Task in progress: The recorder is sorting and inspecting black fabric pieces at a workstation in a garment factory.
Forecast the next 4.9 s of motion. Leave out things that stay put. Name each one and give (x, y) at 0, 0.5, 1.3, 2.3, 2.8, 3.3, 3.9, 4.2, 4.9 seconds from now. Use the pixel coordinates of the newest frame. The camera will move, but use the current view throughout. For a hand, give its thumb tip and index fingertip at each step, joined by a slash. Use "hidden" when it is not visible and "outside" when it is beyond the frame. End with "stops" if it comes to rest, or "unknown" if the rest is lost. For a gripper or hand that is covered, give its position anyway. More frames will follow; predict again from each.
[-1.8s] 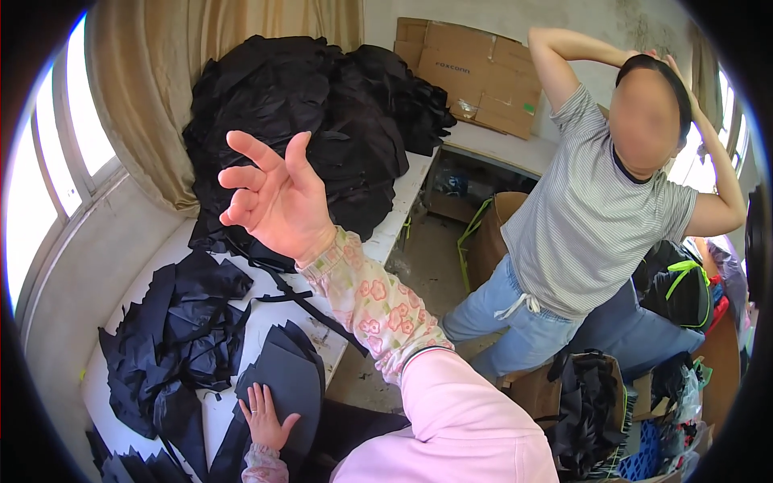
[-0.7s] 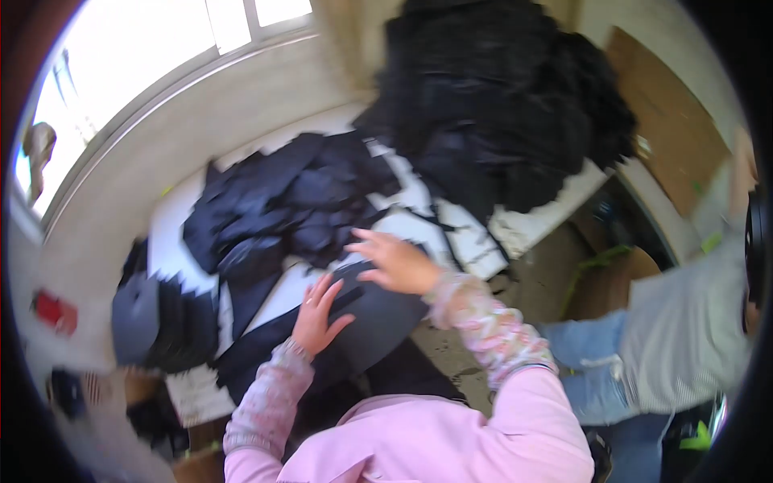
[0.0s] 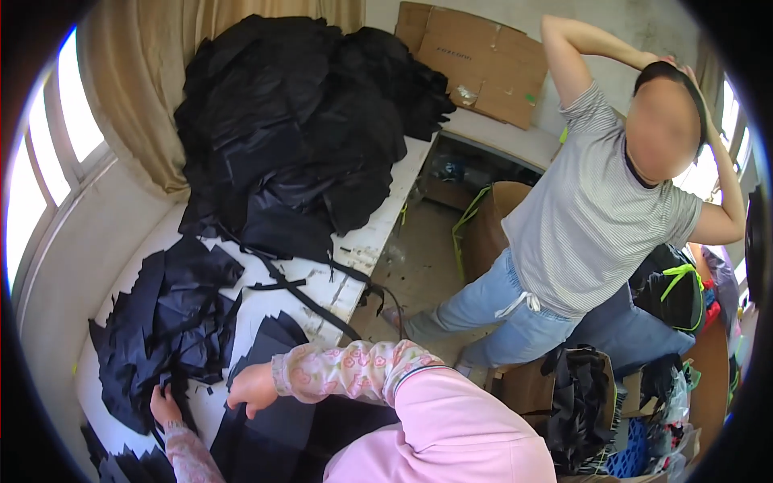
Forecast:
black fabric piece with strap: (157, 389) (129, 377) (133, 432) (167, 433) (189, 445) (186, 422) (267, 448) (259, 435) (262, 437)
left hand: (164, 386)/(161, 389) (88, 372)/(87, 359) (82, 414)/(80, 413) (104, 423)/(105, 414) (133, 423)/(115, 407) outside/(135, 475) outside outside outside
right hand: (254, 419)/(236, 409) (201, 384)/(172, 348) (182, 451)/(120, 387) (149, 455)/(156, 447) (156, 456)/(148, 448) (241, 371)/(195, 388) (291, 343)/(279, 341) (273, 341)/(259, 332) (299, 412)/(258, 391)

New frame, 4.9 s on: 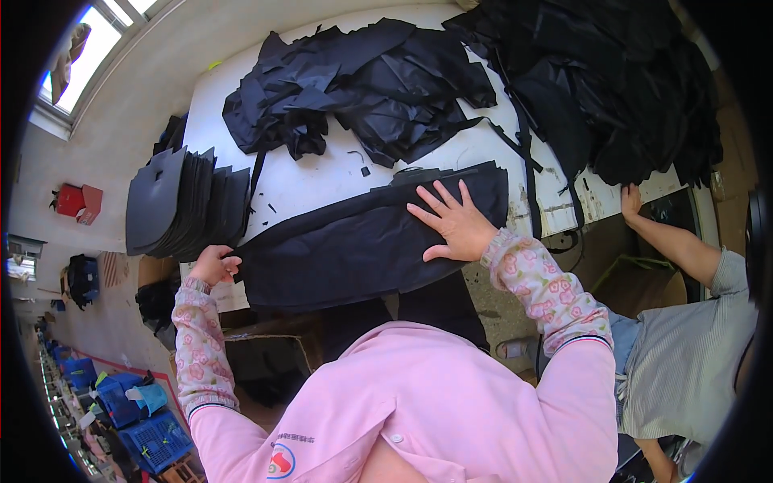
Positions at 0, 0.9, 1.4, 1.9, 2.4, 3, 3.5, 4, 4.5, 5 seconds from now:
black fabric piece with strap: (366, 245) (336, 260) (312, 261) (293, 278) (328, 261) (309, 278) (337, 280) (305, 262) (286, 243) (286, 243)
dark gray slotted panel: (155, 199) (155, 199) (155, 199) (155, 200) (140, 208) (264, 189) (300, 234) (393, 236) (425, 227) (424, 229)
left hand: (239, 260)/(237, 260) (245, 264)/(233, 247) (237, 250)/(231, 246) (182, 223)/(163, 205) (156, 223)/(151, 205) (230, 273)/(234, 241) (294, 202)/(288, 194) (192, 244)/(193, 249) (292, 209)/(284, 181) (404, 210)/(418, 184)
right hand: (427, 258)/(412, 207) (326, 251)/(313, 231) (260, 254)/(242, 227) (266, 230)/(272, 225) (263, 234)/(264, 229) (293, 175)/(294, 169) (307, 177)/(300, 203) (408, 189)/(403, 175) (444, 195)/(444, 177) (440, 200)/(443, 181)

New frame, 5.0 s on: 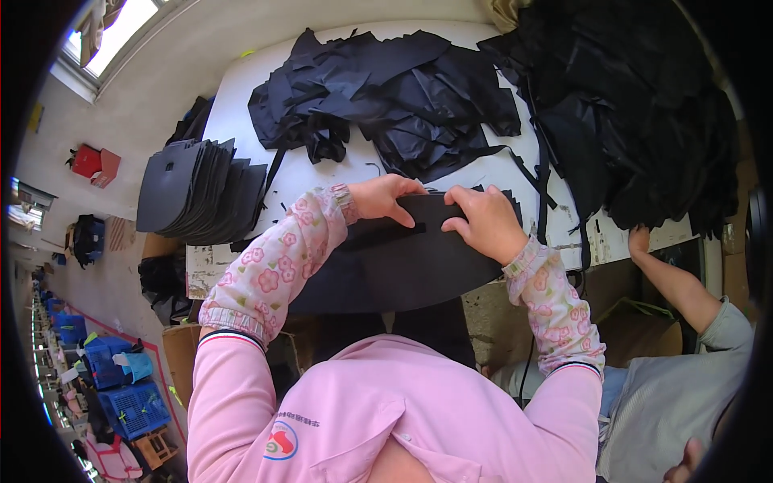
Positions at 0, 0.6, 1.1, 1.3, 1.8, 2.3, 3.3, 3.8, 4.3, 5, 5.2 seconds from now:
dark gray slotted panel: (429, 251) (447, 249) (429, 258) (429, 258) (429, 258) (429, 258) (429, 258) (429, 258) hidden hidden hidden
black fabric piece with strap: hidden hidden hidden (370, 111) (352, 90) (354, 201) (347, 101) (328, 228) (346, 284) (352, 266) (321, 279)
left hand: (412, 228)/(430, 204) (426, 259)/(442, 209) (422, 294)/(434, 243) (396, 244)/(397, 209) (288, 88)/(308, 79) (346, 231)/(341, 189) (335, 142)/(304, 100) (206, 203)/(201, 192) (238, 277)/(232, 274) (235, 255)/(233, 248) (240, 234)/(234, 232)
right hand: (449, 225)/(455, 206) (454, 213)/(461, 195) (381, 142)/(381, 131) (378, 122)/(376, 116) (343, 146)/(321, 129) (389, 218)/(366, 191) (265, 51)/(286, 32) (537, 326)/(542, 325) (489, 213)/(491, 214) unknown

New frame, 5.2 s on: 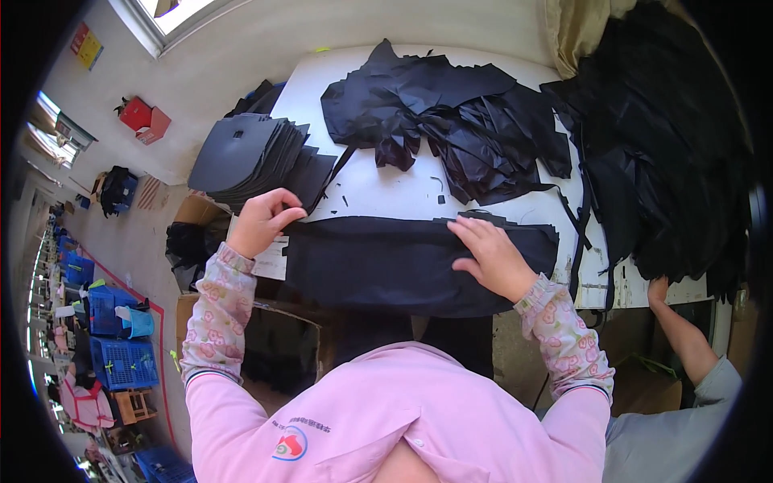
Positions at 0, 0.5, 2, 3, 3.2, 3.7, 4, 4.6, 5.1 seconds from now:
black fabric piece with strap: (405, 266) (393, 268) (485, 259) (419, 255) (436, 262) stops
dark gray slotted panel: (231, 152) (230, 154) (411, 246) (482, 270) (479, 270) (474, 272) (477, 272) (492, 275) (485, 273)
left hand: (305, 216)/(299, 212) (256, 172)/(232, 151) (378, 265)/(386, 229) (240, 220)/(240, 222) (262, 223)/(253, 212) (469, 249)/(492, 227) (471, 251)/(492, 236) (470, 293)/(498, 251) (467, 313)/(486, 267)
right hand: (457, 271)/(451, 226) (411, 230)/(408, 229) (411, 227)/(406, 217) (498, 243)/(489, 219) (497, 247)/(489, 222) (492, 252)/(489, 211) (499, 252)/(497, 214) (505, 241)/(507, 215) (536, 165)/(533, 158)

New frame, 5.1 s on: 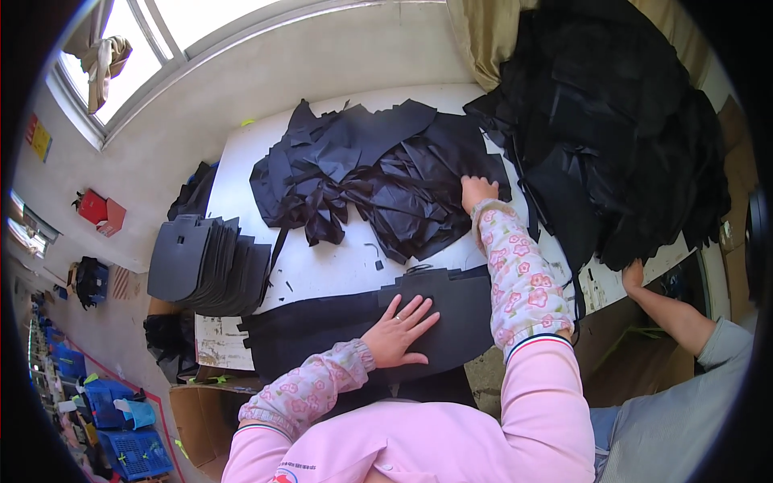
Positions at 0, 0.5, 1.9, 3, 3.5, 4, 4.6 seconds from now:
black fabric piece with strap: (441, 193) (400, 192) (339, 218) (330, 323) (372, 356) (372, 332) (352, 340)
left hand: (429, 363)/(437, 315) (357, 256)/(360, 239) (342, 221)/(313, 210) (217, 344)/(217, 334) (273, 348)/(265, 344) (282, 320)/(277, 318) (260, 319)/(256, 322)
right hand: (469, 191)/(466, 183) (441, 184)/(438, 166) (363, 204)/(368, 178) (464, 294)/(447, 284) (471, 309)/(467, 308) (428, 344)/(416, 310) (421, 333)/(404, 297)

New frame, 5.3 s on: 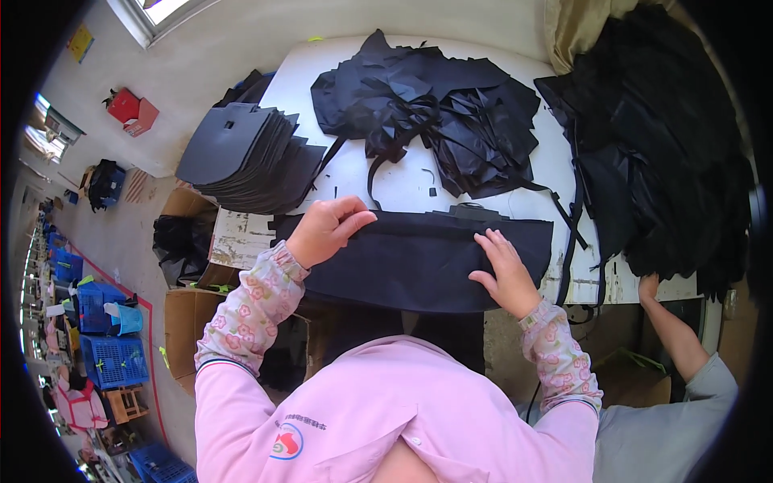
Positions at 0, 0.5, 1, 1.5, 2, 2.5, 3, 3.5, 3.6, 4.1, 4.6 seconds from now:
black fabric piece with strap: (411, 260) (388, 266) (385, 266) (389, 266) (404, 263) (425, 266) (466, 289) (379, 261) (363, 250) (396, 266) (396, 266)
dark gray slotted panel: (222, 144) (222, 144) (223, 141) (224, 143) (253, 117) (404, 205) (420, 246) (441, 241) (460, 248) (477, 263) (477, 267)
left hand: (376, 220)/(369, 221) (313, 161)/(293, 141) (247, 173)/(233, 155) (244, 176)/(236, 159) (225, 165)/(226, 138) (343, 240)/(367, 213) (409, 244)/(408, 214) (347, 199)/(343, 197) (284, 192)/(282, 192) (408, 213)/(412, 187) (459, 243)/(476, 232)
right hand: (475, 271)/(480, 232) (420, 240)/(413, 231) (422, 231)/(420, 229) (435, 236)/(434, 238) (442, 220)/(443, 222) (439, 202)/(442, 206) (423, 227)/(415, 226) (469, 227)/(457, 201) (484, 229)/(472, 203) (496, 242)/(485, 209) (499, 240)/(490, 207)

